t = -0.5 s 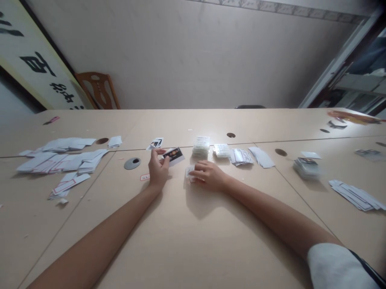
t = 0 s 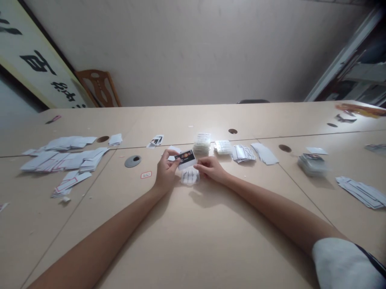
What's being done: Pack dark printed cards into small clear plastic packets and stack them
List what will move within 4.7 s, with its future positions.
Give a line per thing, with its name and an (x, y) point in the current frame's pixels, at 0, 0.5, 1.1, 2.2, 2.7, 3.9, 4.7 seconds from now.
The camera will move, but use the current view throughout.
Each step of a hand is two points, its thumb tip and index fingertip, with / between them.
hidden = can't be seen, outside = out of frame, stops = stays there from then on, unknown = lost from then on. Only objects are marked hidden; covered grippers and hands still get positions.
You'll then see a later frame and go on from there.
dark printed card: (186, 159) (187, 161) (189, 165) stops
left hand: (181, 158)/(177, 155) (185, 162)/(186, 160) (190, 166)/(194, 164) (190, 168)/(192, 168) stops
right hand: (193, 167)/(203, 173) (193, 165)/(196, 167) (193, 166)/(196, 168) (192, 168)/(194, 171) stops

